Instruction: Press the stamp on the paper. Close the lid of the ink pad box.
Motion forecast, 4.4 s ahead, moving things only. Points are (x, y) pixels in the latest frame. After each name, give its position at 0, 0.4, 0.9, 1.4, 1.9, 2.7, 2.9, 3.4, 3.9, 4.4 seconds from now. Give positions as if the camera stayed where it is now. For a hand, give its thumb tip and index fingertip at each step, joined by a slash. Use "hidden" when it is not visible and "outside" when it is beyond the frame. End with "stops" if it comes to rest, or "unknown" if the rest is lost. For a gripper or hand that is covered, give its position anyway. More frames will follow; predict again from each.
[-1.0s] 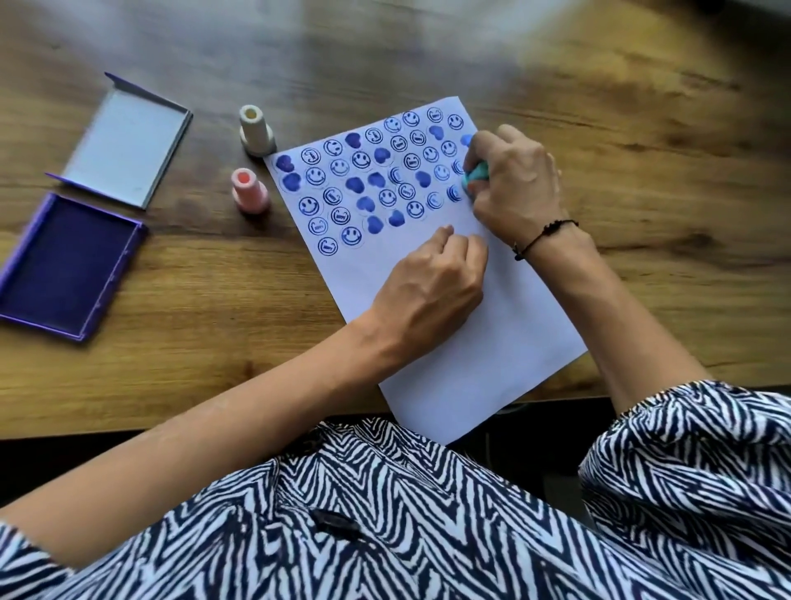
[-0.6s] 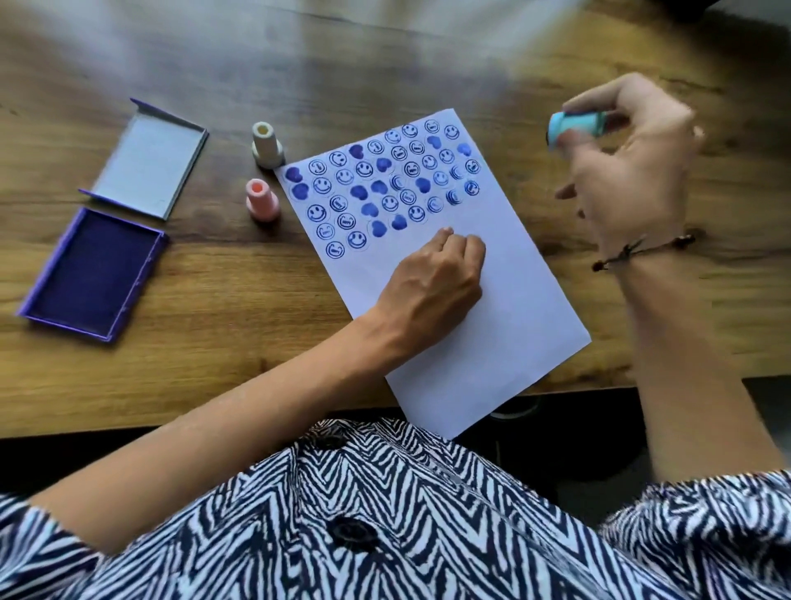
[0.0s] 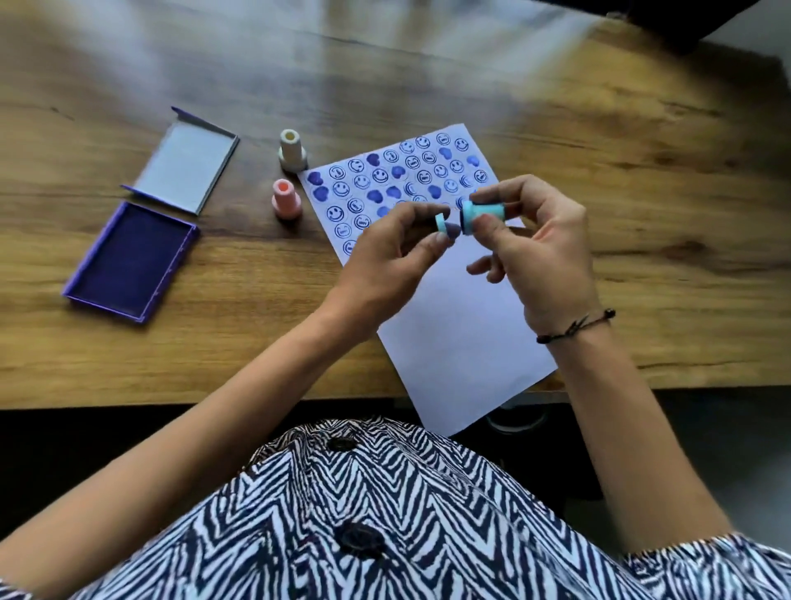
teal stamp: (482, 215) (416, 239) (304, 240) (280, 259) stops
small teal stamp cap: (441, 224) (392, 238) (286, 244) hidden hidden hidden hidden hidden hidden hidden
ink pad lid with purple edges: (184, 162) (184, 162) (184, 162) (203, 148) (85, 146) (110, 282) (109, 285) (101, 285) (103, 282) (92, 278)
left hand: (444, 238)/(449, 210) (392, 252)/(401, 217) (277, 246)/(283, 209) (216, 183)/(126, 95) (134, 208)/outside (167, 340)/outside (170, 338)/outside (170, 336)/outside (155, 338)/outside (164, 328)/outside
right hand: (473, 211)/(476, 199) (405, 231)/(405, 218) (293, 239)/(288, 228) (256, 219)/(269, 152) (99, 76)/(77, 174) (133, 314)/(123, 242) (120, 318)/(119, 241) (92, 321)/(106, 238) (106, 323)/(113, 241) (77, 325)/(78, 227)

